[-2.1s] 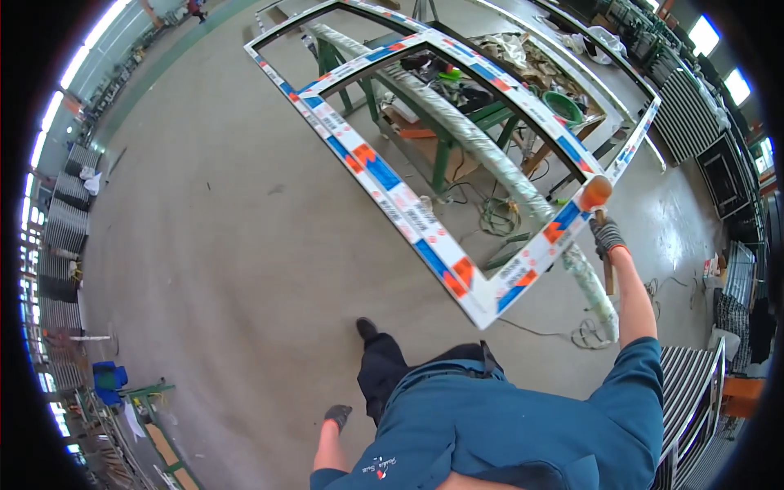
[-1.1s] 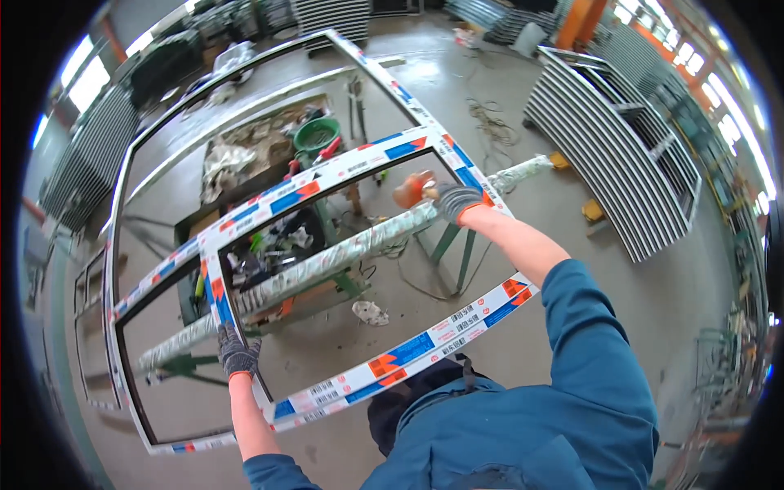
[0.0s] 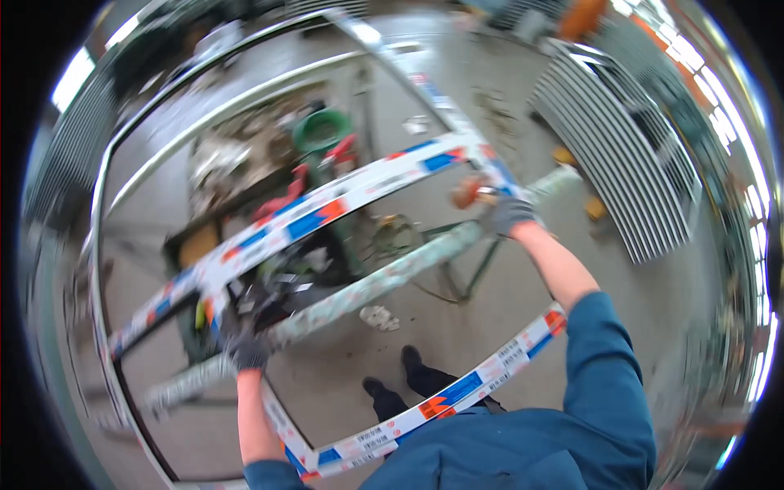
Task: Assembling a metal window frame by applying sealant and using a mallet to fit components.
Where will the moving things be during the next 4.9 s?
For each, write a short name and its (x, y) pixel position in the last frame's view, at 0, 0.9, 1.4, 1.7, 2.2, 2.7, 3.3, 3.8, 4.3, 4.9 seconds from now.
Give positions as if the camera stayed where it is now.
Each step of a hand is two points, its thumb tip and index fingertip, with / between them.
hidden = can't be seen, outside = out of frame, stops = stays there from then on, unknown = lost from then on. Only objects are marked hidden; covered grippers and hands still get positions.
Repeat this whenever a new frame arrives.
orange rubber mallet with wooden handle: (480, 195) (288, 250) (209, 211) (228, 241) (245, 255) (287, 311) (536, 412) (439, 462) (303, 387) (327, 372)
metal window sash with printed protective film: (380, 288) (380, 288) (380, 288) (380, 288) (380, 288) (378, 294) (379, 326) (425, 363) (534, 303) (574, 315)
left hand: (261, 324)/(250, 302) (283, 309)/(272, 291) (281, 306)/(267, 288) (283, 306)/(271, 289) (293, 306)/(282, 287) (345, 434)/(330, 428) (290, 413)/(273, 407) (274, 487)/(301, 475) (432, 464)/(535, 440) (316, 360)/(410, 350)
right hand: (491, 203)/(491, 197) (298, 262)/(311, 259) (244, 236)/(249, 231) (239, 249)/(252, 243) (254, 267)/(259, 253) (293, 325)/(301, 330) (522, 433)/(517, 427) (434, 469)/(429, 464) (320, 411)/(322, 416) (325, 405)/(326, 406)

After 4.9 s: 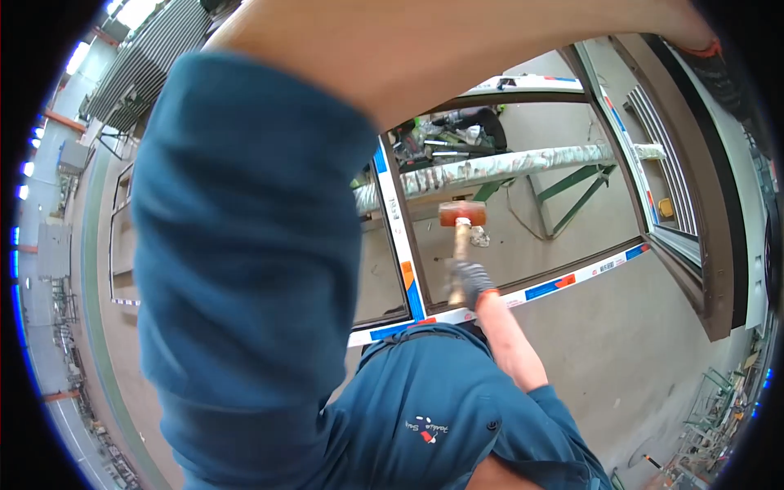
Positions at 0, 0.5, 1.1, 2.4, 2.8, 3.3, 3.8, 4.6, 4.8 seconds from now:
orange rubber mallet with wooden handle: (462, 229) (501, 210) (560, 152) (464, 269) (540, 257) (583, 301) (619, 334) (574, 281) (559, 235)
metal window sash with printed protective film: (674, 184) (683, 173) (702, 183) (689, 201) (685, 203) (673, 200) (511, 193) (513, 182) (500, 191)
left hand: (634, 66)/(656, 77) (623, 61)/(645, 71) (655, 38)/(677, 52) (566, 180)/(590, 181) (539, 203)/(564, 202) (520, 206)/(547, 203) (450, 241)/(434, 227) (449, 248)/(443, 244) (428, 253)/(421, 249)
right hand: (450, 263)/(448, 268) (494, 244)/(492, 252) (517, 146)/(511, 154) (473, 301)/(473, 308) (527, 285)/(524, 291) (561, 360)/(558, 361) (594, 359)/(589, 361) (544, 320)/(543, 323) (524, 286)/(523, 292)

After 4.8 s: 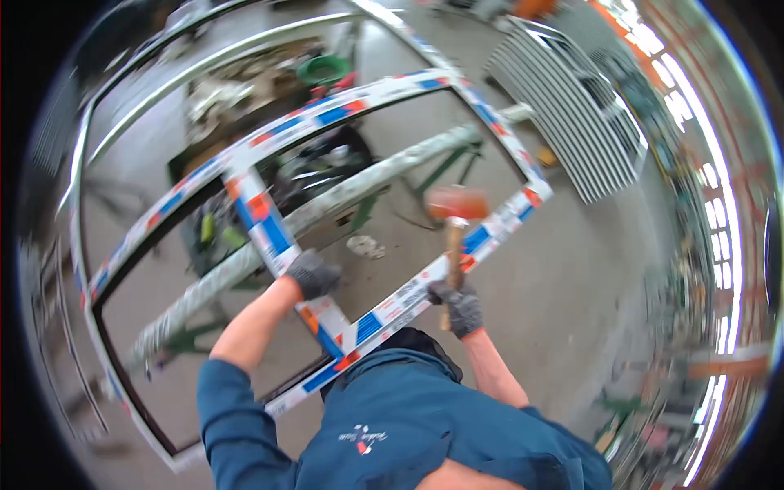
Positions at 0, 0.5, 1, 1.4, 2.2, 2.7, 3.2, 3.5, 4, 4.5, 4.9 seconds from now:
orange rubber mallet with wooden handle: (456, 227) (424, 207) (381, 230) (389, 216) (313, 175) (244, 153) (308, 202) (309, 204) (342, 251) (434, 210) (569, 212)
metal window sash with printed protective film: (386, 202) (391, 199) (393, 192) (384, 198) (396, 182) (389, 199) (387, 194) (382, 190) (392, 183) (396, 191) (396, 196)
left hand: (334, 283)/(326, 282) (333, 279)/(315, 282) (322, 284)/(306, 286) (320, 272)/(314, 270) (358, 278)/(345, 281) (355, 278)/(345, 272) (364, 275)/(348, 273) (398, 276)/(394, 286) (392, 273)/(388, 281) (382, 288)/(368, 292) (444, 198)/(436, 182)
right hand: (437, 285)/(437, 290) (423, 265)/(433, 261) (420, 273)/(422, 264) (425, 269)/(428, 264) (333, 220)/(332, 212) (280, 190)/(285, 196) (336, 216)/(341, 205) (338, 217)/(350, 212) (370, 255)/(370, 245) (460, 233)/(454, 239) (563, 221)/(558, 228)

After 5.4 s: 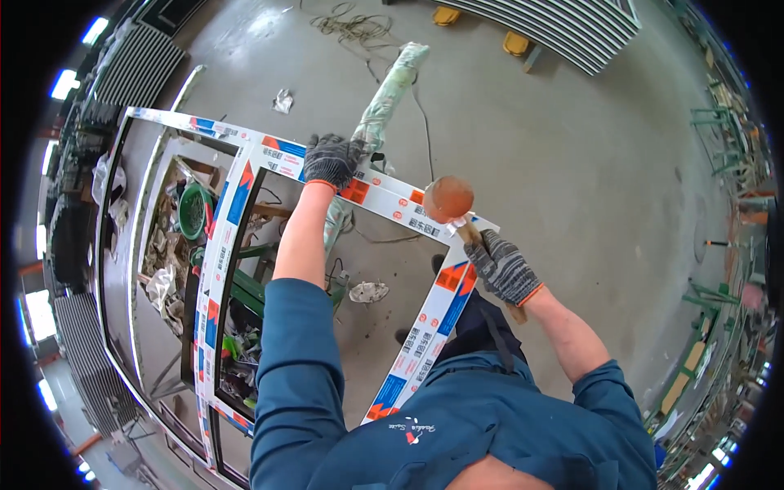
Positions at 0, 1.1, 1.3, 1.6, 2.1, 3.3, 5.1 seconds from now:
orange rubber mallet with wooden handle: (459, 217) (258, 97) (282, 130) (261, 122) (447, 128) (483, 216) (384, 375)
left hand: (355, 142)/(348, 130) (369, 149)/(356, 152) (371, 143)/(359, 151) (370, 150)/(357, 163) (376, 147)/(365, 149) (347, 409)/(349, 410) (239, 393)/(237, 384)
right hand: (470, 244)/(479, 248) (293, 113)/(297, 109) (302, 129)/(306, 120) (280, 135)/(294, 125) (440, 165)/(434, 145) (471, 214)/(489, 234) (392, 398)/(400, 401)

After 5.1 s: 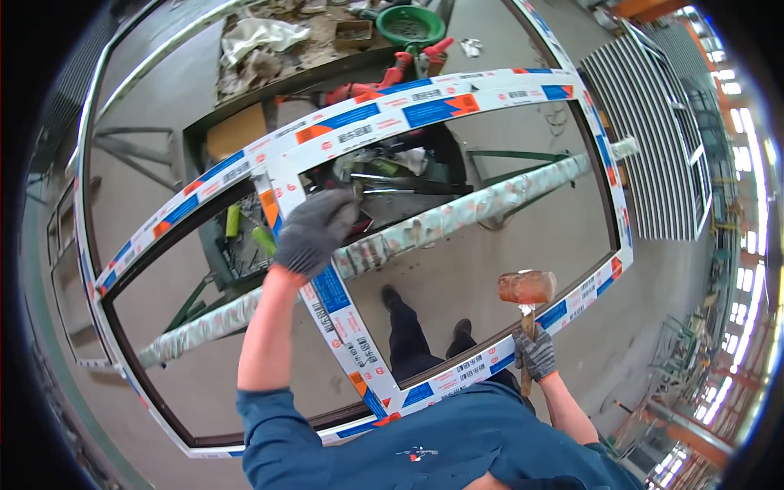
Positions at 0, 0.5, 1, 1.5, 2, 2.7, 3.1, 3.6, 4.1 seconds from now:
orange rubber mallet with wooden handle: (527, 306) (520, 304) (518, 297) (520, 289) (521, 293) (522, 293) (521, 291) (524, 293) (528, 292)
white cloth rag: hidden hidden (361, 138) (346, 397) (290, 218) (348, 354) (300, 266) (292, 250) (302, 295)
left hand: (350, 211)/(351, 198) (405, 147)/(395, 142) (265, 118)/(264, 103) (347, 424)/(326, 412) (288, 225)/(267, 228) (353, 360)/(327, 349) (298, 262)/(288, 247) (289, 241)/(288, 231) (322, 300)/(313, 287)
right hand: (517, 332)/(522, 339) (508, 331)/(512, 336) (510, 324)/(511, 330) (512, 316)/(515, 322) stops

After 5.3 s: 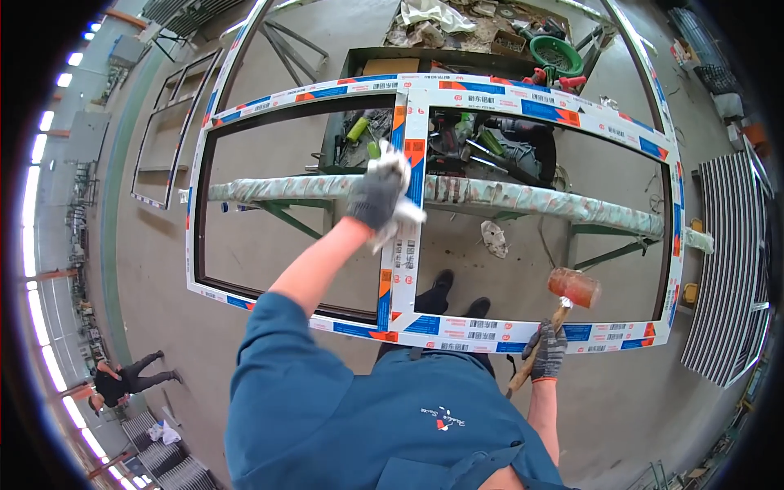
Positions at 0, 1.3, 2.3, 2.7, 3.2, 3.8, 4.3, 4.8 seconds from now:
white cloth rag: (396, 186) (406, 141) (385, 303) (384, 285) (387, 294) (394, 256) (397, 241) (395, 119)
left hand: (392, 189)/(396, 183) (407, 126)/(411, 123) (384, 316)/(387, 307) (386, 296)/(386, 287) (387, 298)/(390, 288) (396, 254)/(399, 245) (399, 278)/(401, 273) (410, 115)/(411, 110)

